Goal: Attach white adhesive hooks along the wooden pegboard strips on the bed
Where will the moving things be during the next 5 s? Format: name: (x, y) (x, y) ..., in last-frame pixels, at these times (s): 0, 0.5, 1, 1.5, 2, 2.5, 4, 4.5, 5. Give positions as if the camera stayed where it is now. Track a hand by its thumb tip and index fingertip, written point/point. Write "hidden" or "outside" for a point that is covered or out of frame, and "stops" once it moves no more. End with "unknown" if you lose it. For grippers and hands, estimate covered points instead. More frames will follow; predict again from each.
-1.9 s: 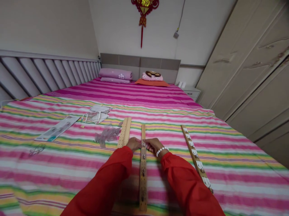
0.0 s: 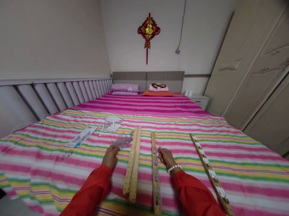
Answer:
clear adhesive hook: hidden (115, 145) (128, 139) (150, 140) (155, 142) stops
left hand: (113, 156)/(120, 150) (115, 150)/(116, 151) (128, 140)/(126, 140) (149, 138)/(146, 138) (156, 138)/(153, 139) (154, 139)/(153, 139) (156, 143)/(152, 141) (153, 141)/(152, 141) (154, 142)/(152, 145)
right hand: (159, 146)/(159, 152) (159, 146)/(160, 152) (159, 146)/(160, 152) (160, 144)/(159, 149) (158, 144)/(159, 147) (157, 144)/(159, 147) (152, 145)/(155, 148) unknown

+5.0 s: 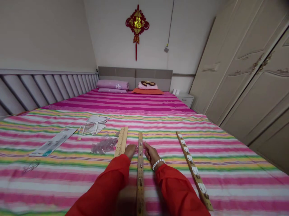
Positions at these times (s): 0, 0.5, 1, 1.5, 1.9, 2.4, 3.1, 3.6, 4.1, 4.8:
wooden pegboard strip with clear hooks: (140, 172) (142, 180) stops
clear adhesive hook: (141, 144) (141, 151) (140, 156) stops
clear adhesive hook: hidden hidden hidden hidden (106, 141) (104, 144) (104, 146) (98, 146) (117, 145) (141, 145)
left hand: (141, 143)/(139, 146) (142, 155)/(141, 162) (126, 149)/(126, 148) (112, 138)/(112, 140) (102, 136)/(102, 138) (99, 142)/(99, 143) (101, 145)/(101, 145) (96, 140)/(96, 142) unknown
right hand: (145, 141)/(143, 148) (144, 150)/(146, 162) (144, 155)/(147, 167) (146, 154)/(144, 163) (146, 154)/(146, 164) (146, 154)/(146, 165) (146, 154)/(147, 167) (146, 155)/(147, 166) (148, 156)/(150, 163) (143, 147)/(145, 151)

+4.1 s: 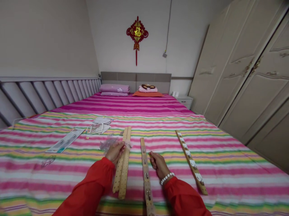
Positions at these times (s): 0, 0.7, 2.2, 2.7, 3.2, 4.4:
wooden pegboard strip with clear hooks: (146, 175) (146, 172) (146, 169) stops
clear adhesive hook: (123, 142) (144, 142) stops
right hand: (151, 151)/(152, 157) (146, 143)/(147, 147) (143, 146)/(147, 145) (142, 146)/(147, 145) (144, 145)/(147, 145) (145, 147)/(147, 149)

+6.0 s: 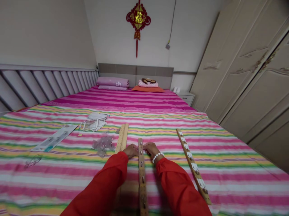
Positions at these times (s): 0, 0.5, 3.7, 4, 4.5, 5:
wooden pegboard strip with clear hooks: (142, 173) (142, 178) (190, 168) (190, 168) (188, 166) (186, 165)
clear adhesive hook: (141, 152) (141, 152) (182, 143) (181, 144) (180, 143) (178, 142)
clear adhesive hook: (141, 143) (141, 142) (179, 136) (178, 136) (177, 135) (175, 135)
right hand: (141, 147)/(144, 148) (150, 152)/(153, 157) (201, 201)/(197, 197) (199, 203)/(199, 199) (200, 209)/(198, 205) (122, 205)/(119, 210)

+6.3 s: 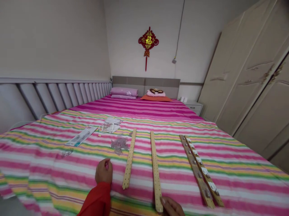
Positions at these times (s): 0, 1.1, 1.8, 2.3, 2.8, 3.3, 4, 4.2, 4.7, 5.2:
clear adhesive hook: hidden (123, 143) (153, 193) (159, 206) (160, 203) (159, 195) (159, 195) (158, 196) (158, 188) (156, 186)
left hand: (109, 162)/(109, 160) (123, 144)/(124, 143) (153, 192)/(151, 185) (156, 204)/(157, 201) (161, 204)/(156, 211) (161, 194)/(155, 197) (159, 194)/(152, 198) (158, 191)/(154, 194) (160, 177)/(154, 185) (160, 175)/(152, 180)

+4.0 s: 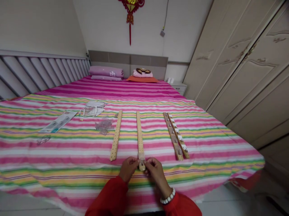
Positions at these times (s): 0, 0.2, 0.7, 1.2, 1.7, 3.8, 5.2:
clear adhesive hook: (142, 160) (142, 161) (141, 156) (140, 154) (140, 154) (139, 154) hidden
left hand: (142, 159)/(137, 163) (142, 157)/(138, 160) (143, 147)/(139, 154) (144, 146)/(137, 151) (144, 148)/(137, 151) unknown
right hand: (144, 159)/(147, 164) (143, 159)/(144, 162) (142, 155)/(141, 158) (140, 152)/(138, 153) (136, 153)/(141, 153) (148, 157)/(148, 160) (145, 156)/(145, 152)

